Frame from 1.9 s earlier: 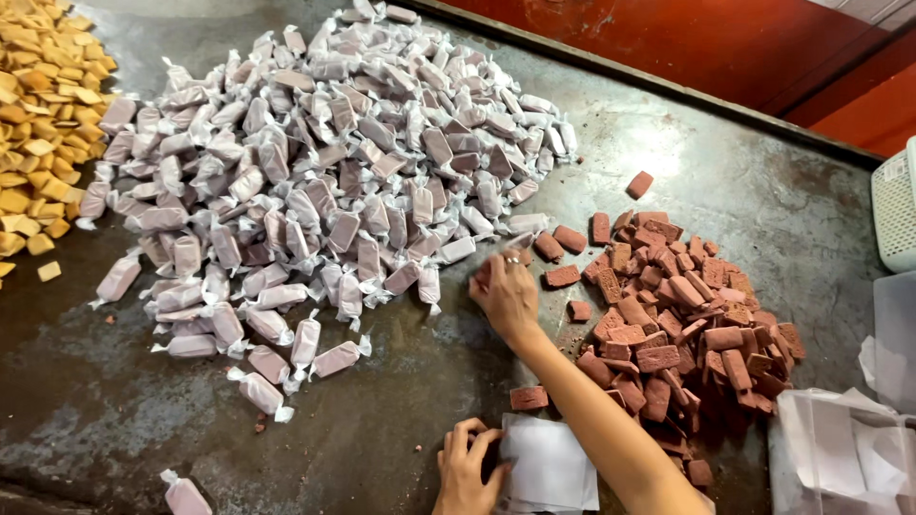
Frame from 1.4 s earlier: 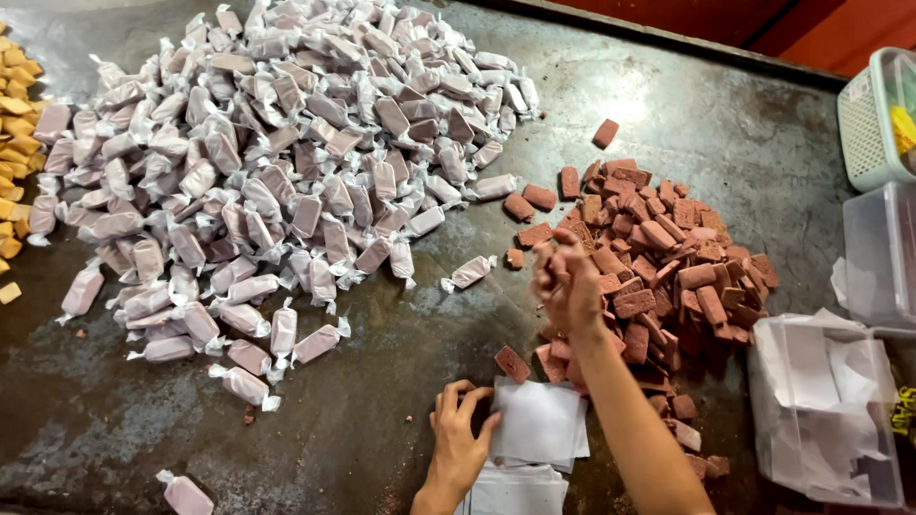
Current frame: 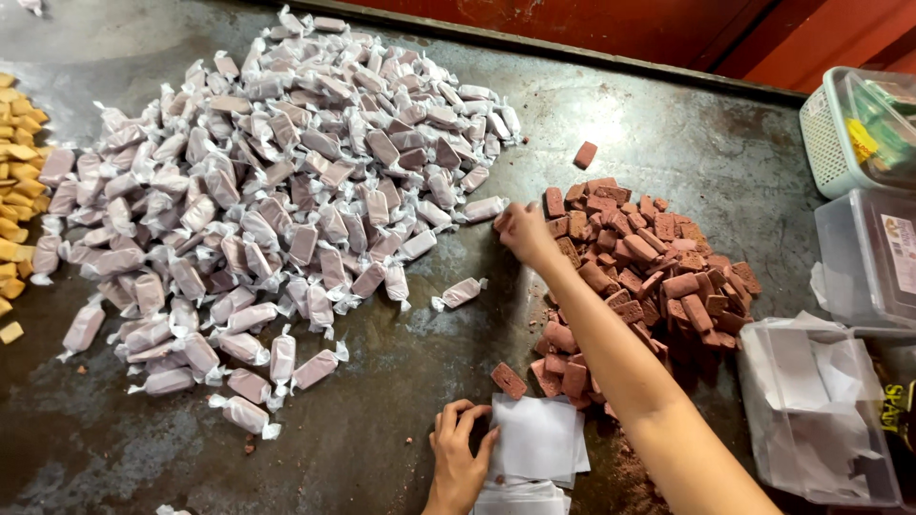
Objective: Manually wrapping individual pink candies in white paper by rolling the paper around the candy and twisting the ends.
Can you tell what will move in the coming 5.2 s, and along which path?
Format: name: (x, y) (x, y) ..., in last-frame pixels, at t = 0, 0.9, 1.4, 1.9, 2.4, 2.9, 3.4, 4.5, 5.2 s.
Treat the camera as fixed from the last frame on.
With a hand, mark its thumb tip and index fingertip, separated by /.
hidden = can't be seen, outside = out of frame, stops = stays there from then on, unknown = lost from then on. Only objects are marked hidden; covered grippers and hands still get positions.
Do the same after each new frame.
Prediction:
white paper wrapper: (534, 436) (534, 436) (534, 436) (513, 428) (495, 422) (495, 426) (492, 421) (558, 447) (648, 458)
pink rectangular candy: hidden hidden hidden hidden hidden hidden hidden (670, 415) (678, 470)
pink rectangular candy: (505, 219) (527, 211) stops
left hand: (495, 431)/(489, 412) (505, 440)/(492, 414) (497, 435)/(491, 432) (476, 431)/(470, 432) (461, 434)/(467, 429) (461, 435)/(467, 425) (461, 431)/(449, 409) (559, 461)/(548, 445) (669, 483)/(664, 471)
right hand: (503, 229)/(503, 222) (648, 413)/(643, 377) (588, 305)/(577, 314) (604, 338)/(606, 323) (562, 409)/(566, 387) (589, 416)/(574, 382) (658, 411)/(661, 400) (683, 430)/(675, 411) (690, 486)/(699, 442)

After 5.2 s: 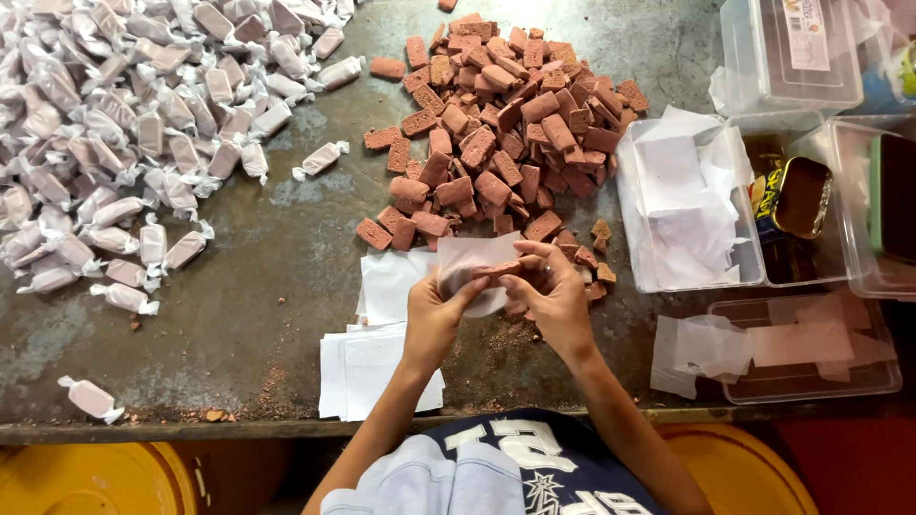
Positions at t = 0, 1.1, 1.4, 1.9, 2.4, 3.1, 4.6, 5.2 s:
white paper wrapper: (478, 269) (507, 281) (506, 285) (502, 289) (504, 291) (508, 289) (503, 308) (511, 311)
pink rectangular candy: (497, 269) (515, 285) (510, 289) (509, 290) (509, 294) (513, 291) (503, 310) (511, 310)
left hand: (486, 282)/(484, 273) (501, 294)/(498, 284) (496, 293)/(490, 274) (508, 302)/(490, 260) (500, 300)/(489, 270) (514, 317)/(519, 304) (501, 318)/(495, 302) (499, 334)/(499, 288)
right hand: (506, 280)/(520, 242) (528, 293)/(538, 282) (526, 292)/(527, 283) (527, 289)/(526, 302) (518, 300)/(522, 287) (526, 305)/(523, 291) (523, 318)/(524, 296) (538, 300)/(548, 309)

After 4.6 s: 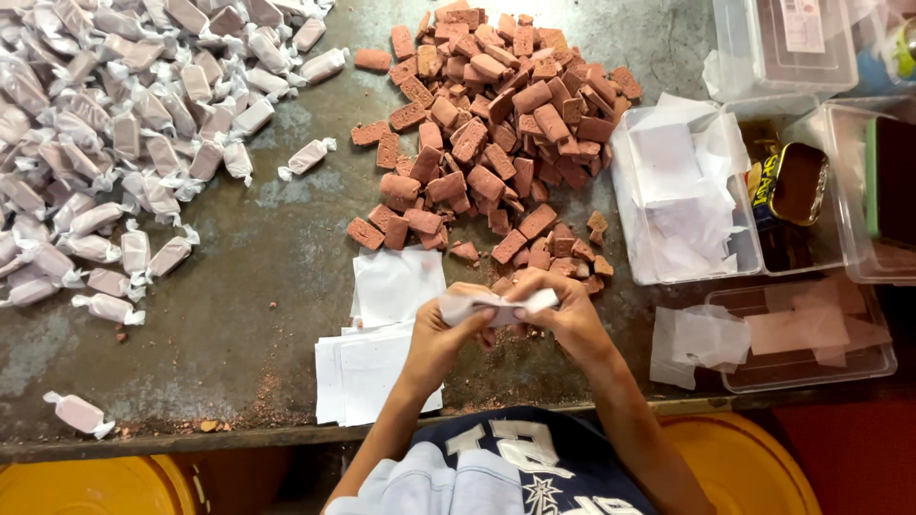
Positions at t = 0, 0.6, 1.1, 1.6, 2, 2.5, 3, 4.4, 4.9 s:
white paper wrapper: (497, 305) (505, 306) (520, 318) (519, 339) (480, 334) hidden hidden hidden hidden
pink rectangular candy: (497, 306) (505, 306) (520, 318) (519, 339) (480, 334) hidden hidden hidden hidden
white paper wrapper: (396, 286) (396, 286) (396, 286) (396, 286) (396, 286) (396, 286) (380, 264) (487, 299) (485, 310)
pink rectangular candy: (510, 246) (510, 246) (510, 246) (510, 246) (510, 246) (506, 248) (489, 274) (481, 313) (484, 318)
left hand: (495, 315)/(488, 298) (494, 331)/(492, 285) (496, 345)/(504, 332) (506, 367)/(498, 366) (455, 342)/(451, 363) (378, 288)/(345, 276) (396, 291)/(407, 278) (463, 316)/(463, 318) (468, 327)/(457, 277)
right hand: (518, 315)/(518, 291) (532, 294)/(542, 303) (542, 289)/(551, 295) (519, 306)/(524, 309) (508, 325)/(522, 329) (496, 274)/(507, 246) (513, 277)/(505, 265) (499, 313)/(492, 304) (495, 314)/(494, 314)

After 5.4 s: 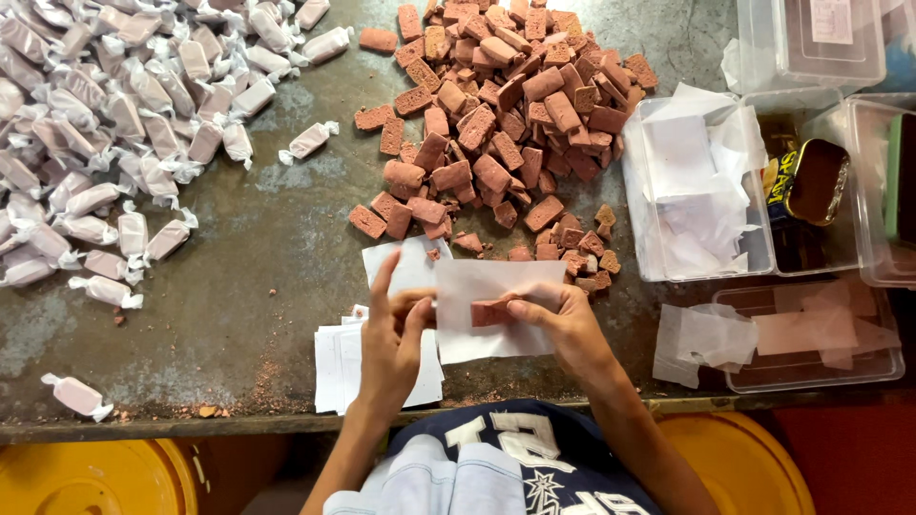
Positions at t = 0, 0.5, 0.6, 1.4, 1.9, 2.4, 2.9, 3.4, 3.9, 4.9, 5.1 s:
white paper wrapper: (497, 308) (502, 316) (502, 311) (502, 337) (500, 326) (313, 169) hidden hidden hidden hidden hidden
pink rectangular candy: (494, 312) (493, 320) (496, 315) (502, 337) (500, 326) (313, 169) hidden hidden hidden hidden hidden
white paper wrapper: (406, 266) (406, 266) (406, 266) (406, 266) (406, 266) (406, 266) (395, 281) (478, 298) (472, 296) (425, 299) (434, 287)
pink rectangular candy: (544, 213) (544, 213) (544, 213) (544, 213) (544, 213) (544, 213) (548, 223) (507, 316) (504, 309) (508, 310) (494, 309)
translucent paper sheet: hidden hidden hidden hidden hidden hidden hidden hidden hidden (477, 296) (450, 272)
left hand: (435, 314)/(409, 262) (485, 319)/(468, 323) (489, 318)/(470, 323) (501, 345)/(500, 329) (483, 323)/(476, 346) (384, 282)/(359, 251) (380, 279)/(361, 281) (458, 295)/(451, 291) (438, 287)/(443, 296) (361, 291)/(315, 253) (413, 292)/(394, 247)
right hand: (508, 305)/(505, 299) (497, 375)/(513, 310) (495, 358)/(514, 323) (512, 345)/(519, 332) (532, 311)/(539, 317) (538, 247)/(531, 239) (557, 236)/(551, 229) (513, 309)/(509, 303) (511, 305)/(509, 299) (506, 313)/(507, 308) (506, 314)/(490, 301)

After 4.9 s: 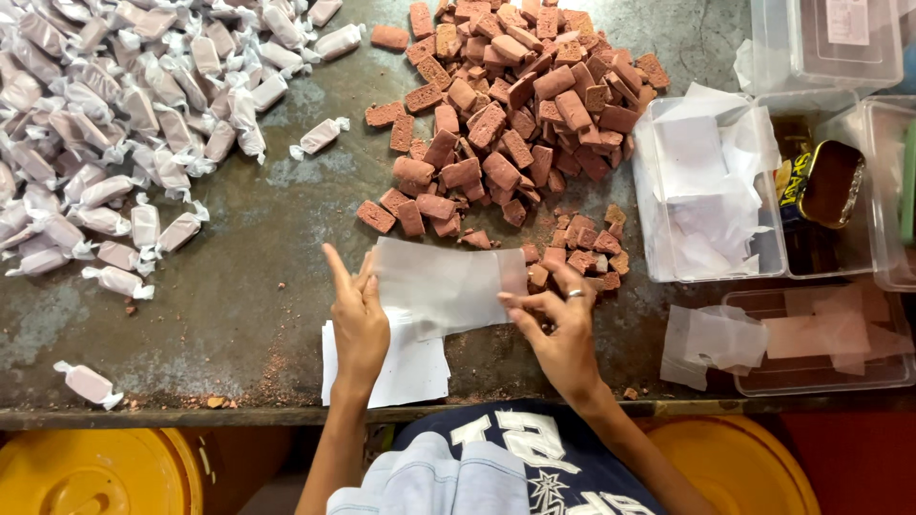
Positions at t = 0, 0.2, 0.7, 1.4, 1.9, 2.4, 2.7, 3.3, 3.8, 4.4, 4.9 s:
white paper wrapper: (437, 286) (448, 273) (502, 297) (495, 308) (503, 318) (513, 313) (512, 307) (531, 303) (524, 330) (513, 325) (336, 204)
pink rectangular candy: (515, 305) (501, 303) (500, 306) (497, 315) (504, 315) (518, 311) (514, 307) (532, 306) (524, 330) (513, 325) (336, 204)
translucent paper sheet: (487, 286) (462, 260) stops
left hand: (368, 284)/(324, 245) (421, 285)/(403, 240) (478, 307)/(453, 255) (484, 315)/(474, 271) (493, 327)/(475, 276) (488, 344)/(483, 298) (511, 316)/(493, 323) (495, 320)/(437, 239) (524, 352)/(516, 329) (505, 335)/(494, 348) (397, 292)/(399, 274)
right hand: (513, 309)/(514, 303) (512, 309)/(497, 296) (515, 305)/(519, 294) (511, 326)/(512, 322) (516, 323)/(520, 308) (535, 317)/(536, 301) (532, 354)/(545, 302) (545, 328)/(581, 252) (538, 351)/(542, 327) (550, 308)/(566, 319) (546, 303)/(547, 300)

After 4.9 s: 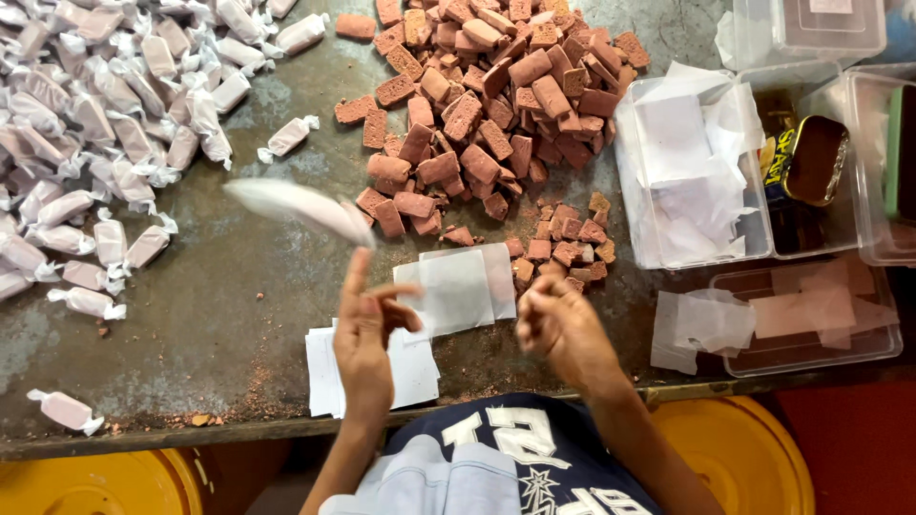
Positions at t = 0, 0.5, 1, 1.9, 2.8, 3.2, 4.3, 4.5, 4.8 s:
white paper wrapper: (447, 292) (426, 277) (358, 277) (439, 261) (469, 284) (477, 278) (500, 301) (499, 304) (489, 308)
pink rectangular candy: hidden hidden hidden (458, 261) (472, 283) (480, 283) (497, 303) (499, 304) (488, 308)
left hand: (374, 298)/(376, 278) (399, 286)/(389, 288) (339, 291)/(334, 293) (433, 258)/(420, 245) (462, 287)/(437, 243) (457, 316)/(444, 258) (482, 312)/(478, 300) (483, 326)/(481, 293) (463, 300)/(469, 323)
right hand: (532, 295)/(533, 292) (517, 230)/(504, 229) (538, 232)/(537, 217) (470, 264)/(470, 243) (483, 287)/(483, 272) (487, 283)/(488, 270) (502, 306)/(511, 300) (520, 288)/(520, 290) (514, 294)/(528, 299)

